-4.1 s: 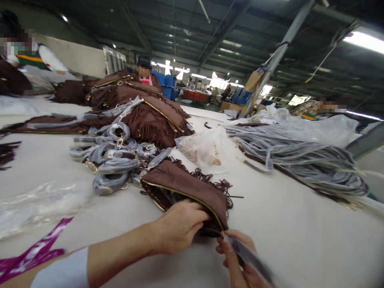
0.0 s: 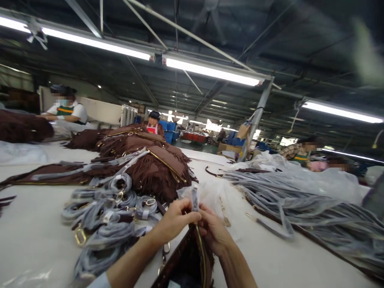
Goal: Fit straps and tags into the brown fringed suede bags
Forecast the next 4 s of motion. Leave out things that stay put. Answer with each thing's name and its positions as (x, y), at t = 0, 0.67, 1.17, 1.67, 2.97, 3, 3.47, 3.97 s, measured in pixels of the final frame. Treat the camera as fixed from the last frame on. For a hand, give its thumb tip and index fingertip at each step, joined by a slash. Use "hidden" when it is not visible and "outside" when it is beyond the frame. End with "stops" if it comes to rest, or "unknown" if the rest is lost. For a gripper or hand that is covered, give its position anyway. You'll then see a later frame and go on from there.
brown fringed suede bag: (189, 260) (189, 254) (176, 253) (171, 259) (184, 251) (189, 244) (191, 287) outside
left hand: (197, 218)/(198, 218) (197, 210)/(195, 214) (187, 198)/(185, 205) (188, 196)/(181, 207) (201, 187)/(196, 191) (203, 180)/(199, 184) (198, 222)/(199, 230) outside
right hand: (194, 209)/(192, 206) (200, 199)/(200, 195) (194, 217)/(189, 214) (191, 215)/(189, 219) (198, 180)/(204, 186) (201, 174)/(207, 179) (227, 227)/(234, 236) outside

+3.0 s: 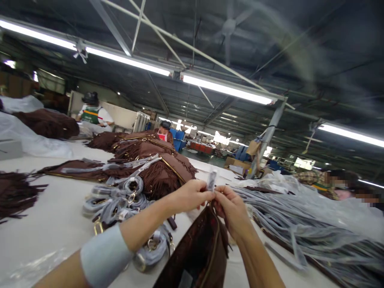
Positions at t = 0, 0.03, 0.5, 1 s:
brown fringed suede bag: (197, 252) (202, 246) (202, 285) outside
left hand: (215, 196)/(210, 200) (217, 190)/(213, 194) (210, 228)/(212, 235) outside
right hand: (212, 190)/(216, 196) (216, 184)/(221, 190) (238, 235)/(244, 246) outside

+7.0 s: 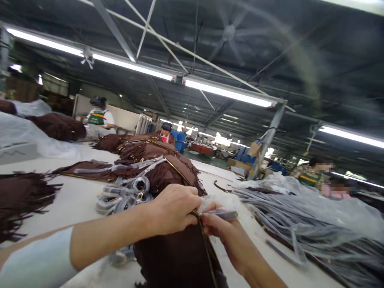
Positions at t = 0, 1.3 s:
brown fringed suede bag: (177, 254) (182, 241)
left hand: (196, 220)/(192, 217) (185, 238)/(183, 233)
right hand: (203, 215)/(205, 218) (174, 213)/(181, 217)

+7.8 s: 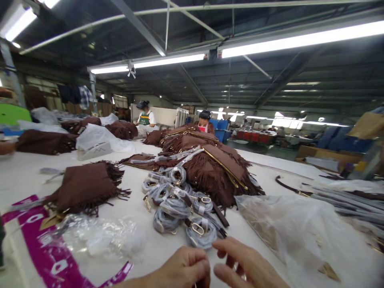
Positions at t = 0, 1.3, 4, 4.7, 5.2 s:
brown fringed suede bag: (227, 164) (227, 164) (219, 183) (215, 221) (210, 240)
coiled grey-wrapped strap with gold clasps: (202, 232) (206, 233) (205, 231) outside outside
left hand: (215, 262)/(205, 283) (213, 213)/(213, 214) (216, 203)/(213, 214) (202, 262)/(211, 246) (170, 264)/(185, 242)
right hand: (215, 261)/(207, 252) (230, 227)/(233, 240) (236, 219)/(236, 230) (210, 262)/(212, 279) unknown

